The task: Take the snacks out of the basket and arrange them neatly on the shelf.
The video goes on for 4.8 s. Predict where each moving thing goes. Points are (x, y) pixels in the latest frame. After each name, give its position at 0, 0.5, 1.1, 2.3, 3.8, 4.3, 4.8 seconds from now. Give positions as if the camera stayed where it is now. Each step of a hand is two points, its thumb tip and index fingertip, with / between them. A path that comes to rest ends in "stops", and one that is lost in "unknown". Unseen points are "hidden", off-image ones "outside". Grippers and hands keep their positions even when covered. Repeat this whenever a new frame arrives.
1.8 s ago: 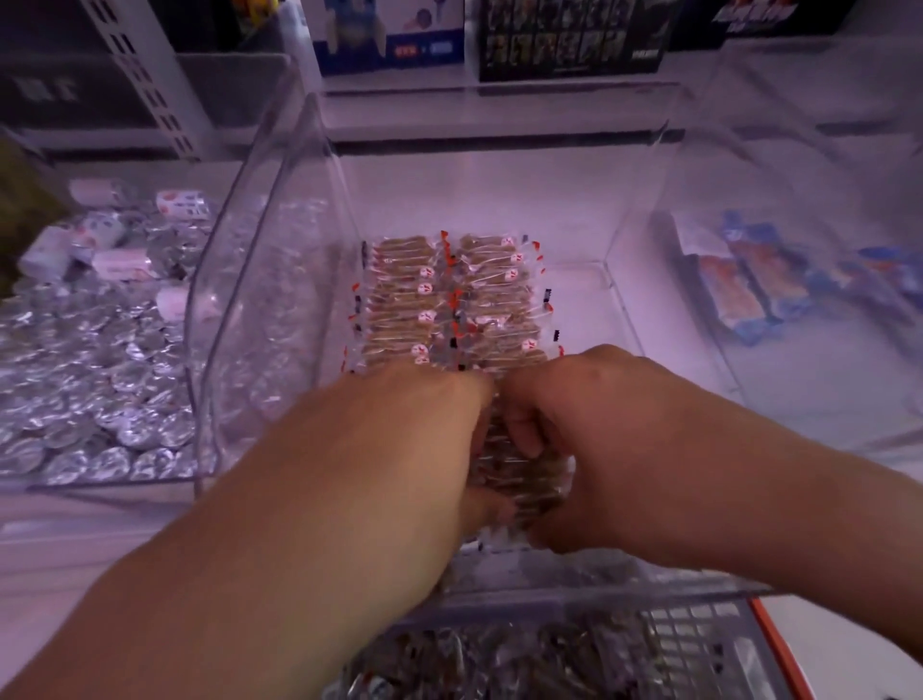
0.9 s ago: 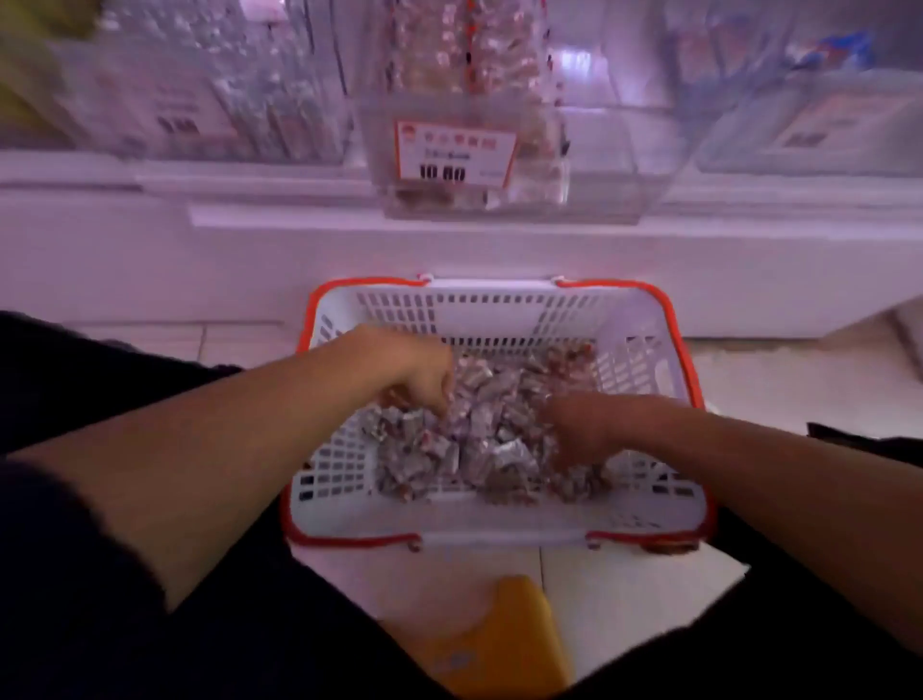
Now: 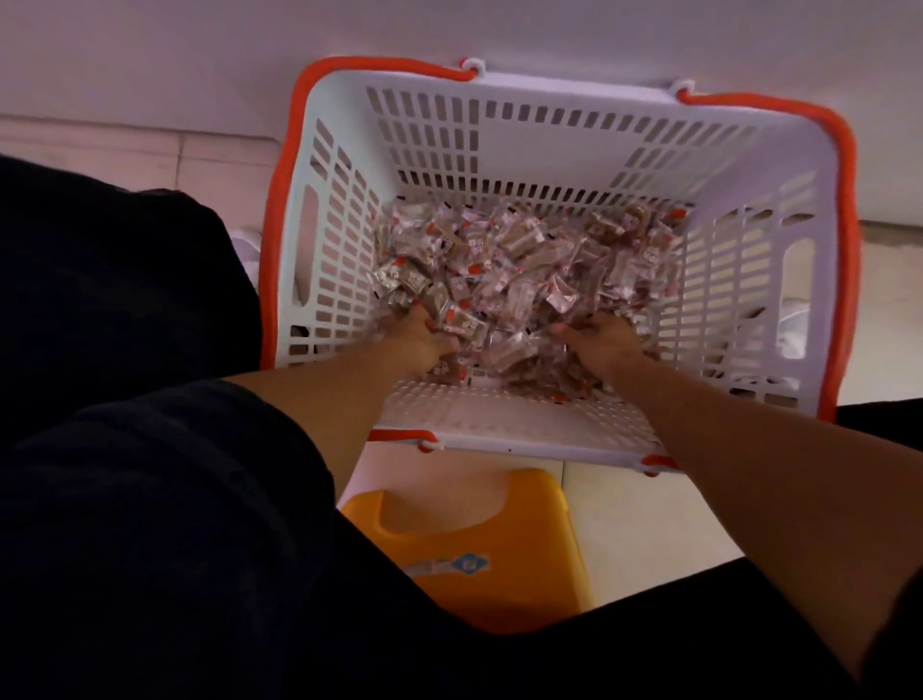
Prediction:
bunch of clear-wrapped brown snacks: hidden hidden (569, 241) hidden hidden hidden outside
left hand: (452, 347)/(434, 332) (441, 357)/(411, 361) (537, 249)/(542, 246) unknown
right hand: (553, 326)/(566, 334) (575, 349)/(593, 325) (586, 224)/(579, 205) unknown

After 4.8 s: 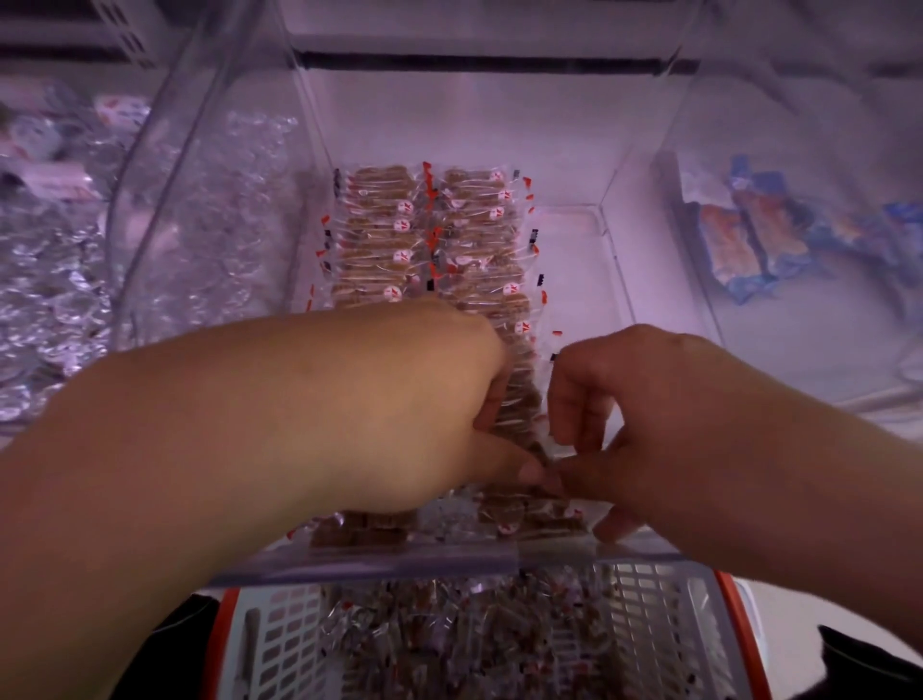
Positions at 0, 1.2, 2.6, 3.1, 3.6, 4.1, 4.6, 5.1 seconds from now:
bunch of clear-wrapped brown snacks: (522, 483) (504, 453) hidden hidden hidden hidden hidden hidden
left hand: (545, 485)/(465, 423) (523, 492)/(523, 304) outside outside/(389, 610) (436, 671)/(417, 646) (405, 699)/(394, 688) (435, 623)/(431, 663) outside
right hand: (523, 483)/(550, 449) (527, 369)/(531, 402) (668, 574)/(659, 636) (485, 695)/(538, 583) (463, 646)/(477, 603) (499, 675)/(509, 651) outside/(502, 696) unknown

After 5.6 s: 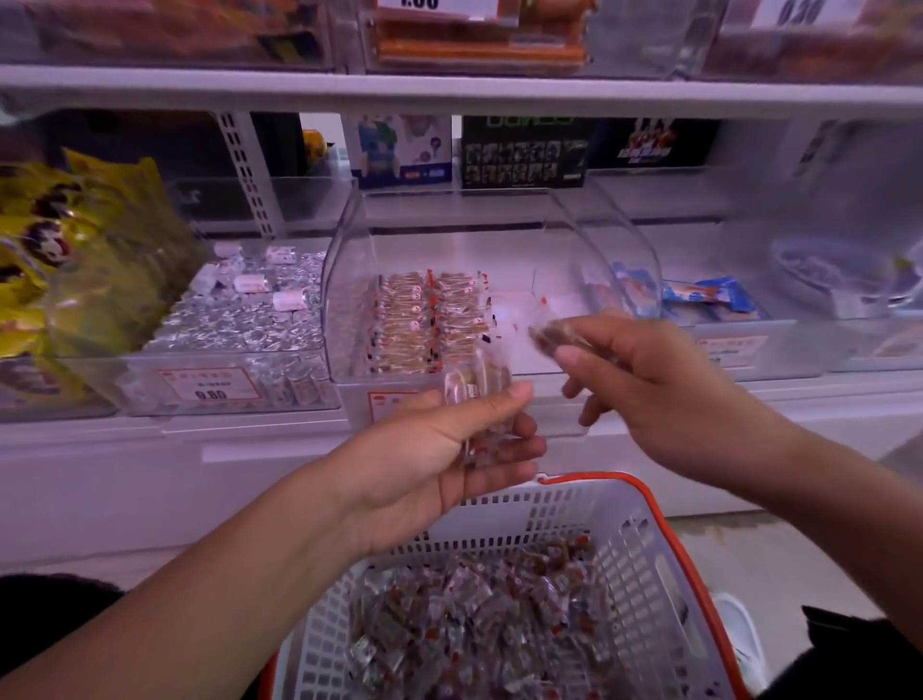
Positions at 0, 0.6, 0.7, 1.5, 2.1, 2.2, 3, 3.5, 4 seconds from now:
bunch of clear-wrapped brown snacks: (483, 393) (482, 419) (478, 422) (510, 258) (501, 283) (502, 284) (508, 288) stops
left hand: (534, 397)/(544, 405) (535, 447)/(546, 430) (539, 472)/(539, 431) (431, 319)/(430, 293) (425, 332)/(408, 309) (421, 333)/(405, 307) (438, 317)/(421, 305) (435, 567)/(417, 554) outside/(403, 655)
right hand: (552, 354)/(532, 362) (513, 431)/(487, 333) (509, 436)/(479, 339) (514, 278)/(528, 248) (503, 266)/(506, 254) (509, 260)/(508, 253) (521, 264)/(509, 246) (487, 521)/(490, 514) outside/(522, 621)

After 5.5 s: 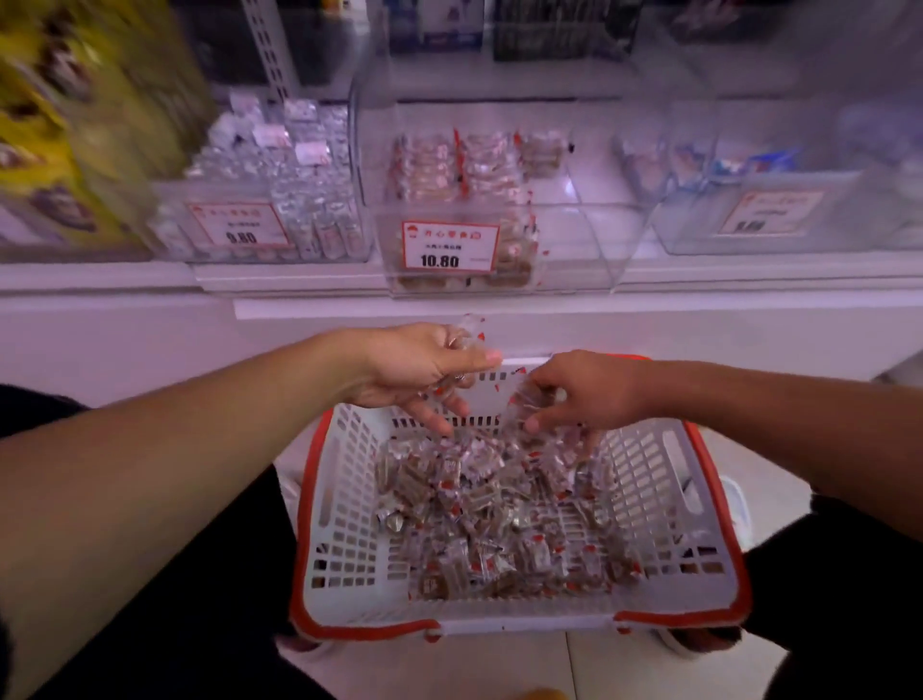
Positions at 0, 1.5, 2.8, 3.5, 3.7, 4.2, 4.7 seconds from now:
bunch of clear-wrapped brown snacks: (487, 382) (521, 295) (557, 157) (541, 171) (540, 166) (542, 179) (542, 179)
left hand: (503, 365)/(492, 368) (571, 329)/(569, 320) (479, 166)/(460, 143) (470, 151)/(451, 155) (471, 154)/(452, 158) (475, 210)/(442, 219) (404, 511)/(397, 490)
right hand: (532, 428)/(553, 413) (541, 316)/(520, 253) (546, 171)/(568, 154) (542, 154)/(545, 134) (556, 142)/(552, 131) (519, 125)/(563, 129) (506, 562)/(518, 497)

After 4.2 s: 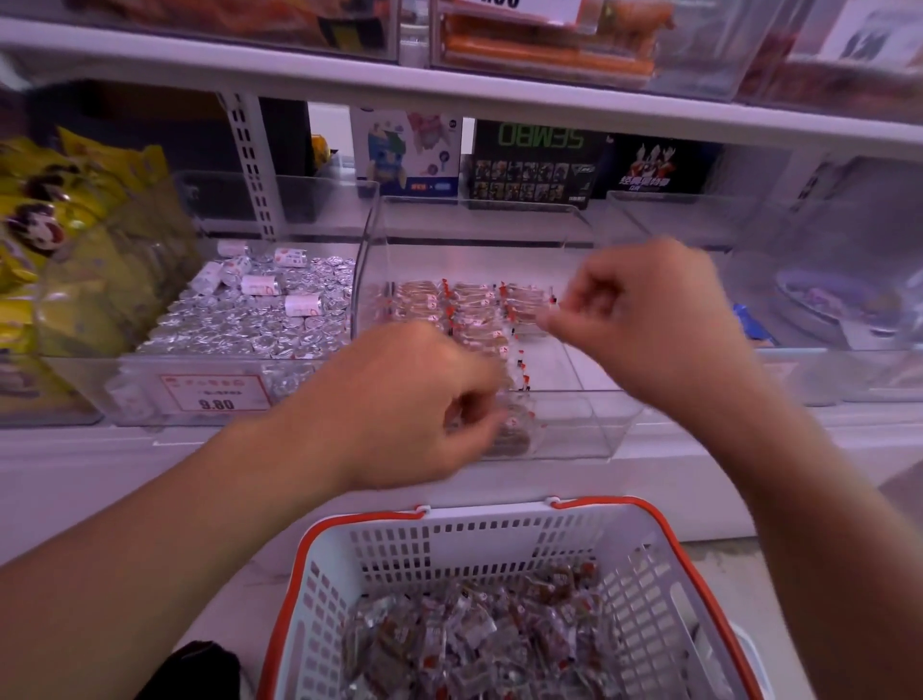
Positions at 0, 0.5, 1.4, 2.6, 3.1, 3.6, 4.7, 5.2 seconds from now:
bunch of clear-wrapped brown snacks: hidden hidden hidden outside (568, 482) (571, 419) (571, 421) (563, 332)
left hand: (497, 414)/(462, 423) outside/(374, 688) outside outside (561, 490)/(561, 475) (576, 382)/(623, 414) (600, 501)/(629, 452) (584, 371)/(565, 338)
right hand: (534, 321)/(578, 328) outside/(516, 677) outside outside (628, 508)/(605, 481) (612, 435)/(602, 397) (589, 461)/(561, 350) (552, 383)/(528, 329)

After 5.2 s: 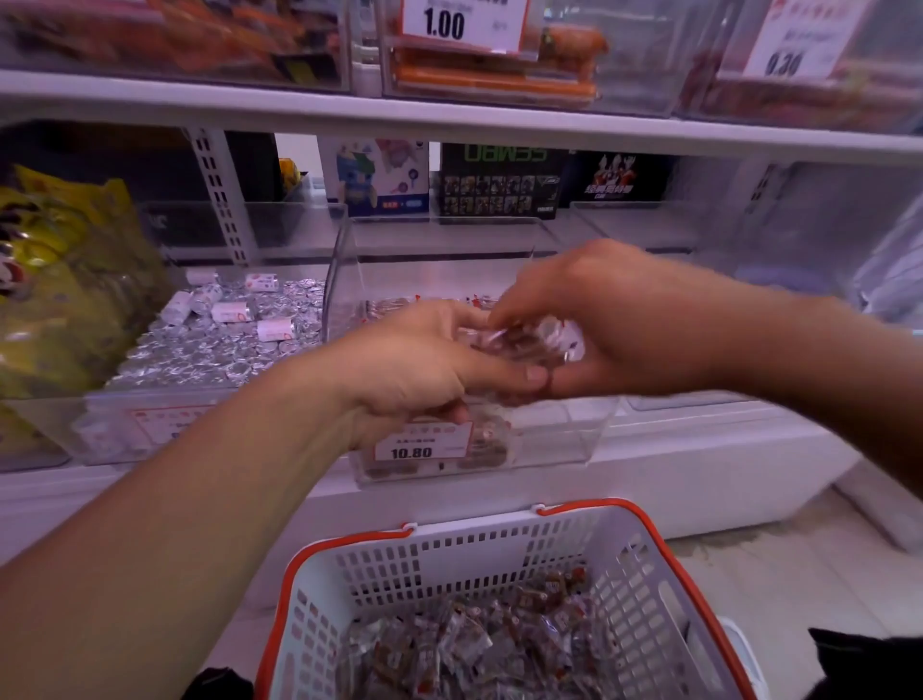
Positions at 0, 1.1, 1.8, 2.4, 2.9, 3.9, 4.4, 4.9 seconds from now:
left hand: (549, 381)/(532, 349) (424, 359)/(435, 362) (430, 354)/(437, 365) (435, 351)/(436, 364) (448, 346)/(447, 360) outside outside outside
right hand: (520, 394)/(494, 343) (527, 359)/(520, 341) (517, 357)/(512, 324) (514, 353)/(515, 314) (523, 323)/(518, 315) outside outside outside

